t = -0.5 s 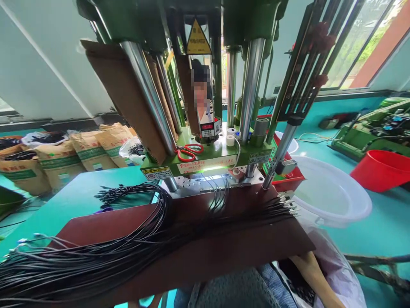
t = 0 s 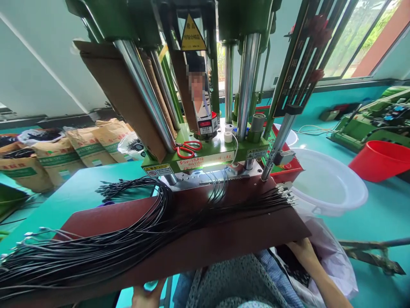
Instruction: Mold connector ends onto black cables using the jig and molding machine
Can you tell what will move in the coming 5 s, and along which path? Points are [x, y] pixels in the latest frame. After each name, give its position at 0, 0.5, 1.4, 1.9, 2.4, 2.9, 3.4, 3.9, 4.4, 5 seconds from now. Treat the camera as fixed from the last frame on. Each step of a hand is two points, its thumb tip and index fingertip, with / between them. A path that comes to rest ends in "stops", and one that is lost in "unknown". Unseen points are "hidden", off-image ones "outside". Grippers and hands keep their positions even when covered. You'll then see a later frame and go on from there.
long metal jig bar: hidden hidden hidden hidden hidden hidden hidden [238, 173] [270, 199] [266, 196]
small bunch of black cables with metal plugs: [247, 206] [247, 206] [255, 201] [268, 274] [268, 266] [267, 261] [259, 185] [250, 247] [255, 250] [254, 255]
left hand: [163, 266]/[147, 263] [199, 295]/[204, 268] [244, 205]/[243, 205] outside/[261, 305] [277, 238]/[282, 255] [288, 232]/[281, 235] [270, 173]/[268, 179] [259, 213]/[256, 214] [270, 213]/[264, 219] [276, 217]/[269, 223]
right hand: [280, 235]/[279, 225] [324, 228]/[322, 214] [283, 216]/[272, 201] [263, 240]/[250, 240] [271, 204]/[254, 203] [271, 207]/[254, 201] [306, 154]/[294, 148] [242, 183]/[237, 182] [277, 206]/[267, 202] [276, 209]/[266, 201]

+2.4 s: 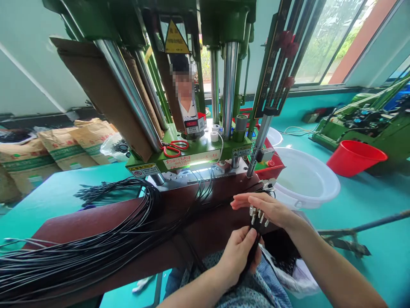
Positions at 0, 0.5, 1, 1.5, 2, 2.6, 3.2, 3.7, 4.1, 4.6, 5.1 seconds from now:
long metal jig bar: hidden hidden hidden [226, 171] [253, 194] [249, 191] [250, 190] [242, 191] [249, 194] [245, 194] [244, 193]
small bunch of black cables with metal plugs: [249, 252] [248, 248] [241, 180] [233, 237] [238, 241] [238, 245] stops
left hand: [256, 226]/[261, 241] [266, 220]/[261, 224] [251, 168]/[249, 174] [241, 205]/[239, 207] [252, 206]/[248, 212] [258, 209]/[251, 215] [252, 202]/[247, 209] [251, 204]/[244, 211] [245, 200]/[241, 214] stops
right hand: [251, 196]/[236, 196] [251, 199]/[237, 195] [280, 150]/[271, 145] [229, 180]/[224, 179] [259, 199]/[251, 196] [258, 201]/[250, 196] [259, 201]/[254, 192] [254, 206]/[248, 195] [258, 203]/[251, 194] [256, 205]/[249, 196] [256, 207]/[249, 197]

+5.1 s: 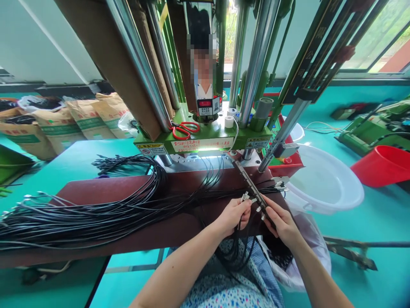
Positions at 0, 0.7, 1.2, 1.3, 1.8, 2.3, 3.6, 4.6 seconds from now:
long metal jig bar: [253, 189] [249, 188] [250, 190] [250, 190] [251, 189] [245, 193] [242, 201] [256, 221]
small bunch of black cables with metal plugs: [237, 244] [237, 244] [237, 241] [237, 241] [234, 240] [233, 242] [227, 249] [227, 277]
left hand: [254, 200]/[245, 212] [249, 195]/[247, 210] [250, 194]/[242, 199] [250, 194]/[241, 199] [237, 185]/[236, 199] [239, 190]/[234, 204] [232, 196]/[223, 206] [236, 241]/[233, 243]
right hand: [265, 207]/[259, 194] [262, 208]/[256, 195] [262, 207]/[255, 195] [262, 207]/[256, 196] [262, 203]/[256, 193] [259, 207]/[252, 197] [259, 220]/[250, 203] [282, 265]/[269, 236]

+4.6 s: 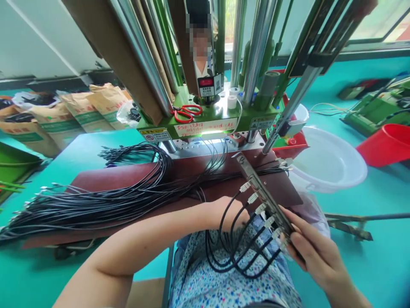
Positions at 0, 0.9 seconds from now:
long metal jig bar: [264, 195] [261, 166]
small bunch of black cables with metal plugs: [238, 244] [249, 189]
left hand: [244, 216]/[242, 217] [233, 167]/[235, 159]
right hand: [291, 230]/[277, 208] [273, 175]/[274, 179]

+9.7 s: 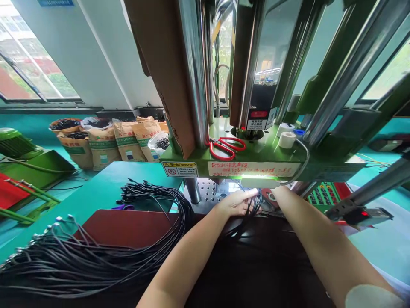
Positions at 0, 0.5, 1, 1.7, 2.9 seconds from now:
left hand: [256, 190]/[255, 199] [244, 180]/[245, 180] [235, 185]/[233, 182] [237, 181]/[235, 182] [239, 184]/[240, 182]

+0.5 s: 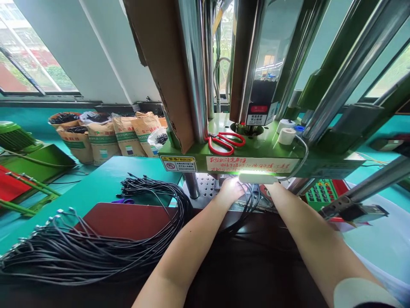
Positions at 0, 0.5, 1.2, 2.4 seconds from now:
left hand: [243, 176]/[244, 176] [234, 180]/[232, 178] [236, 177]/[234, 177] [238, 180]/[239, 178]

